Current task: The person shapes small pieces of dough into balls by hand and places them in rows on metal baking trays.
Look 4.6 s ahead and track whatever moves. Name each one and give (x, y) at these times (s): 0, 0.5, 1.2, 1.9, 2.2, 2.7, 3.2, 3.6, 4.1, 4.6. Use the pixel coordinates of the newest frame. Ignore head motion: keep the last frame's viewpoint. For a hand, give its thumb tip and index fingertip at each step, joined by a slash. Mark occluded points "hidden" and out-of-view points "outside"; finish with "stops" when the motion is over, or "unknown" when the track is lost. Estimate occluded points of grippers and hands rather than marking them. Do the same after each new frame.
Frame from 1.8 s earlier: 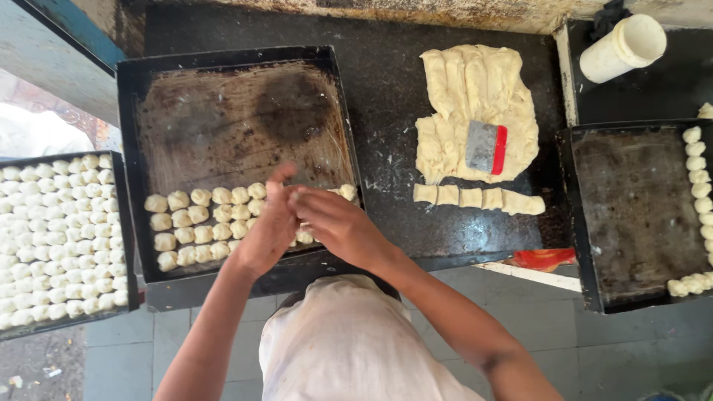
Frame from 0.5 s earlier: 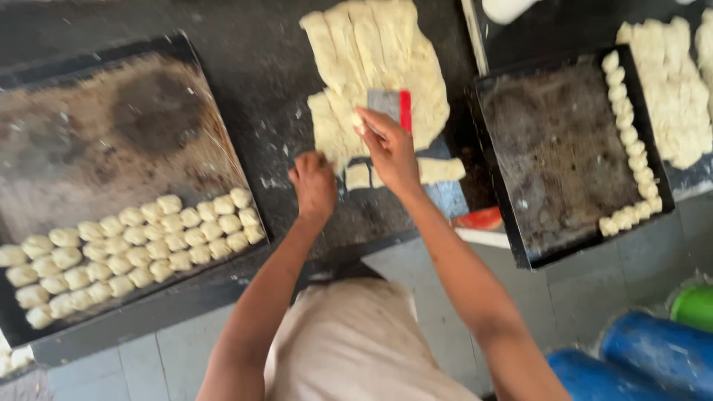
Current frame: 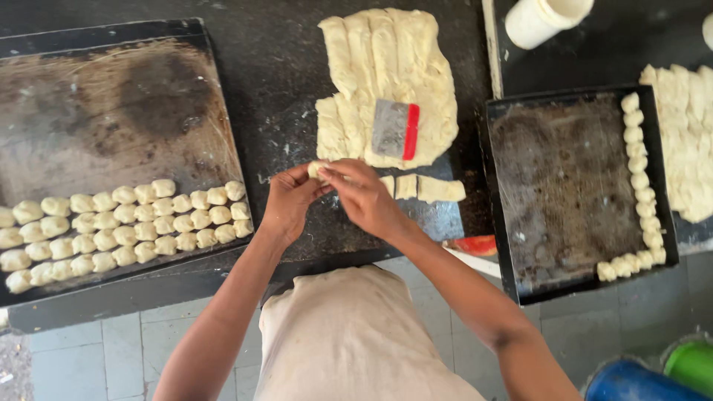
small dough piece: (317, 169) (298, 201) (182, 228) (192, 196) (194, 187) stops
small dough piece: (350, 189) (350, 189) (350, 189) (350, 189) (327, 177) (307, 176) (292, 185) (202, 195) (208, 199) (213, 189)
small dough piece: (385, 186) (385, 186) (385, 186) (385, 186) (385, 186) (385, 186) (385, 186) (385, 186) (385, 186) (326, 182)
left hand: (328, 176)/(333, 161) (307, 202)/(299, 190) (150, 219)/(182, 193) (179, 189)/(178, 170) (308, 189)/(315, 165) (313, 187)/(315, 174) (285, 193)/(281, 176) (154, 214)/(160, 204) (206, 203)/(211, 192) (315, 190)/(323, 170)
right hand: (344, 189)/(330, 170) (312, 186)/(305, 181) (198, 243)/(178, 220) (320, 203)/(321, 187) (330, 179)/(328, 167) (325, 179)/(321, 164) (294, 209)/(287, 196) (197, 204)/(192, 184) (289, 207)/(283, 195) (329, 190)/(331, 175)

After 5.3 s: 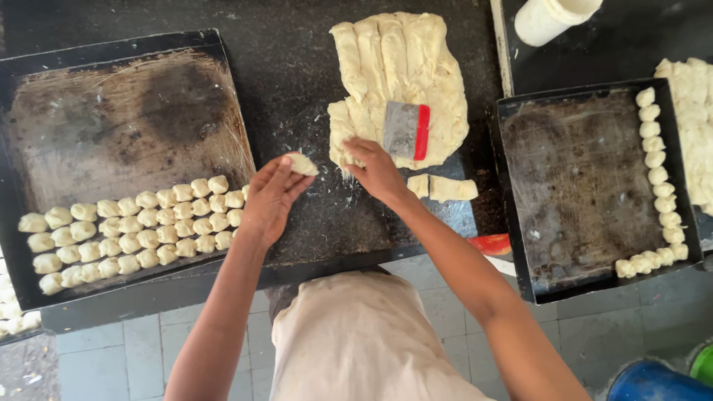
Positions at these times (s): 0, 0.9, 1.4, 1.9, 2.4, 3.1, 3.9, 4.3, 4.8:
small dough piece: (301, 164) (317, 188) (283, 197) (223, 192) (226, 188) (231, 183) stops
small dough piece: (418, 185) (418, 185) (418, 185) (418, 185) (418, 185) (317, 180) (324, 196) (290, 203) (215, 180)
left hand: (285, 161)/(300, 158) (313, 194)/(324, 175) (266, 203)/(277, 185) (184, 186)/(187, 164) (206, 186)/(206, 171) (318, 187)/(325, 168) (323, 195)/(319, 183) (273, 203)/(289, 186) (208, 181)/(208, 166)
right hand: (350, 155)/(346, 140) (327, 182)/(323, 164) (281, 209)/(269, 196) (226, 211)/(199, 200) (291, 173)/(287, 163) (322, 188)/(322, 181) (333, 184)/(326, 175) (289, 201)/(285, 178) (210, 175)/(191, 155)

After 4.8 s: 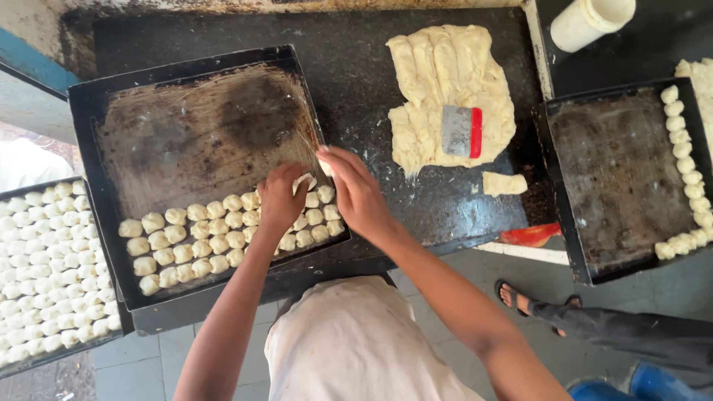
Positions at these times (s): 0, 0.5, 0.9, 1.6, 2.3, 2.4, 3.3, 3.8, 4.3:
dough scraper with red handle: (461, 131) (461, 131) (461, 131) (461, 131) (434, 187) (437, 171) (474, 148) stops
small dough piece: (303, 182) (338, 179) stops
oblong dough piece: (504, 184) (504, 184) (518, 176) (416, 203) (394, 208) (387, 197) (377, 197) (283, 220) (204, 221)
left hand: (308, 182)/(306, 168) (336, 177)/(330, 154) (441, 202)/(443, 184) (408, 202)/(404, 191) (397, 205)/(392, 200) (399, 198)/(395, 195) (383, 213)/(385, 194) (290, 222)/(288, 211) (198, 232)/(203, 205)
right hand: (335, 174)/(323, 156) (470, 193)/(469, 180) (533, 181)/(538, 166) (485, 156)/(493, 146) (440, 180)/(453, 165) (450, 183)/(462, 161) (398, 203)/(387, 183) (356, 202)/(355, 175) (211, 238)/(190, 232)

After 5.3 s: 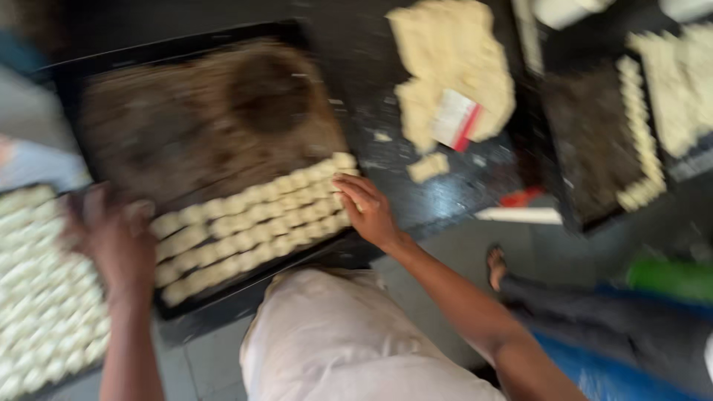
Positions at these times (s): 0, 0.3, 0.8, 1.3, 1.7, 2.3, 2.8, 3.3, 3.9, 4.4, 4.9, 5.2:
oblong dough piece: (171, 218) (152, 219) stops
small dough piece: (422, 170) (436, 152) (346, 163) (399, 164) (417, 158) (410, 176) (384, 177) (282, 225) (235, 215) (181, 218) stops
small dough piece: (440, 164) (440, 164) (440, 164) (440, 164) (440, 164) (440, 164) (440, 164) (440, 164) (440, 164) (440, 164) (450, 157) (368, 178)
left hand: (144, 207)/(134, 197) (350, 193)/(353, 174) (363, 171)/(351, 154) (422, 159)/(415, 144) (433, 160)/(434, 141) (435, 186)/(430, 170) (395, 188)/(387, 175) (290, 240)/(281, 212) (172, 254)/(139, 236) (154, 230)/(148, 216) (362, 203)/(366, 191) (395, 183)/(388, 162)
right hand: (347, 195)/(341, 182) (446, 156)/(441, 142) (412, 156)/(406, 145) (447, 173)/(439, 161) (458, 160)/(457, 151) (433, 174)/(426, 164) (418, 186)/(406, 165) (310, 239)/(296, 238) (227, 205)/(214, 208) (221, 176)/(201, 173) (459, 163)/(460, 160) (418, 144)/(416, 124)

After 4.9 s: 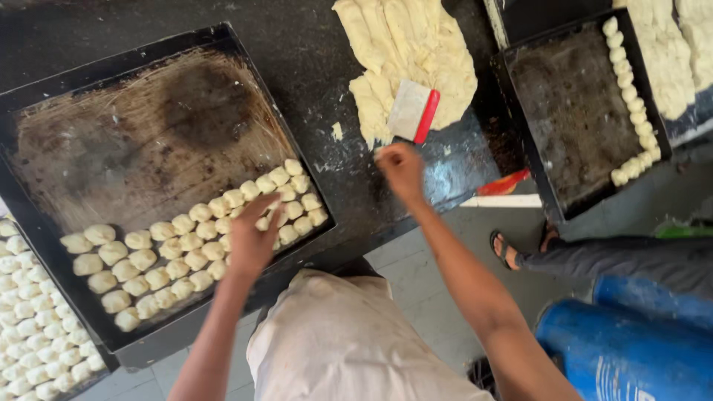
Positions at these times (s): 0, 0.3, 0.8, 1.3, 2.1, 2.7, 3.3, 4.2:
small dough piece: (382, 154) (290, 188) (321, 186) (345, 180) (231, 270) (187, 266) (184, 255) (180, 237)
left hand: (278, 214)/(280, 202) (304, 192)/(294, 171) (335, 185)/(327, 177) (349, 177)/(344, 160) (242, 267)/(232, 258) (183, 279)/(177, 256) (84, 307)/(44, 285) (351, 176)/(350, 166)
right hand: (382, 160)/(382, 158) (328, 149)/(324, 129) (357, 159)/(348, 155) (367, 173)/(354, 165) (331, 169)/(320, 154) (213, 300)/(188, 304) (118, 281)/(89, 278) (410, 115)/(433, 103)

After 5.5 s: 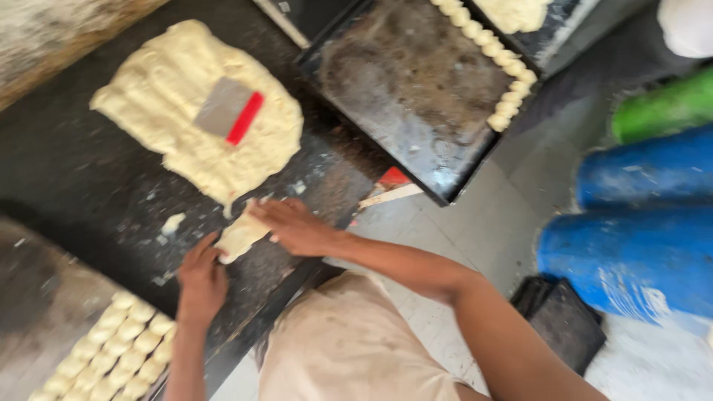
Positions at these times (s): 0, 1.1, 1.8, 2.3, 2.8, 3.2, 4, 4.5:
dough scraper with red handle: (230, 110) (230, 110) (200, 212) (261, 193) (308, 170) (268, 138) stops
long dough strip: (242, 234) (255, 208) (223, 243) stops
small dough piece: hidden hidden hidden (232, 237) (212, 227) (224, 236) (165, 263) (113, 344)
left hand: (218, 263)/(226, 249) (232, 251)/(221, 233) (221, 275)/(225, 257) (231, 250)/(228, 242) (214, 242)/(204, 216) (228, 256)/(200, 225) (174, 265)/(160, 256) (114, 346)/(95, 325)
right hand: (272, 238)/(246, 205) (255, 271)/(240, 228) (209, 203)/(209, 181) (254, 185)/(261, 164) (300, 159)/(303, 136) (242, 230)/(215, 219) (223, 266)/(221, 259) (154, 346)/(125, 353)

